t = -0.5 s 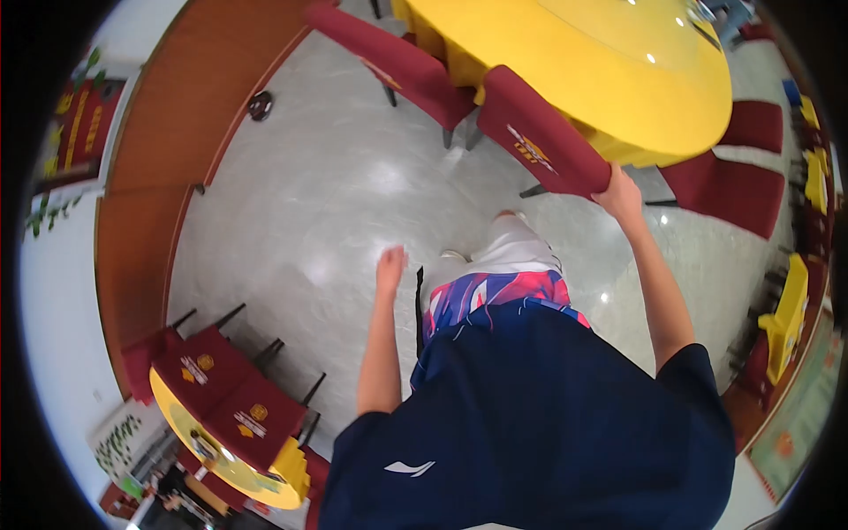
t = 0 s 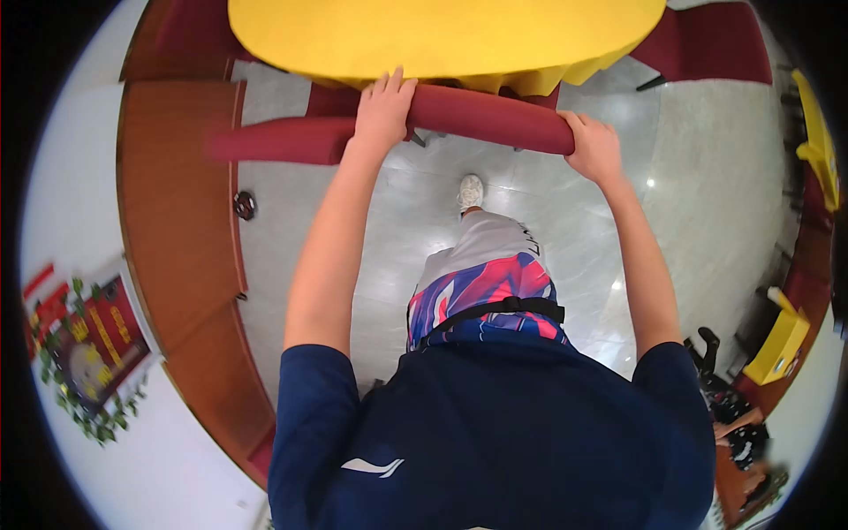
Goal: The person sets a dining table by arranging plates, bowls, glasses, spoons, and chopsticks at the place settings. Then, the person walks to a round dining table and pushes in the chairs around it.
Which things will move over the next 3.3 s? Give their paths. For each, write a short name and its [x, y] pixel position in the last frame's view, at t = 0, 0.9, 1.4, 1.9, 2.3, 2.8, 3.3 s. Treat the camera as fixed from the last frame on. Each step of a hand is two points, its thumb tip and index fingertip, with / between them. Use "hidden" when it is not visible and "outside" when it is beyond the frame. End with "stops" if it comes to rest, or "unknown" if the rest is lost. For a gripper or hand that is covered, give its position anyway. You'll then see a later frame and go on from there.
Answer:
red covered dining chair: [488, 118] [488, 197] [522, 202] stops
red covered dining chair: [307, 138] [307, 138] [297, 135] [291, 138] [274, 149] [242, 169] [191, 175]
left hand: [394, 110]/[414, 78] [364, 227]/[380, 195] [208, 162]/[211, 137] [218, 150]/[219, 135] [215, 164]/[217, 147] [211, 206]/[213, 183] [174, 198]/[184, 184]
right hand: [574, 140]/[562, 114] [537, 262]/[538, 221] [319, 167]/[307, 124] [319, 155]/[318, 132] [323, 170]/[319, 145] [316, 216]/[313, 187] [260, 210]/[298, 224]

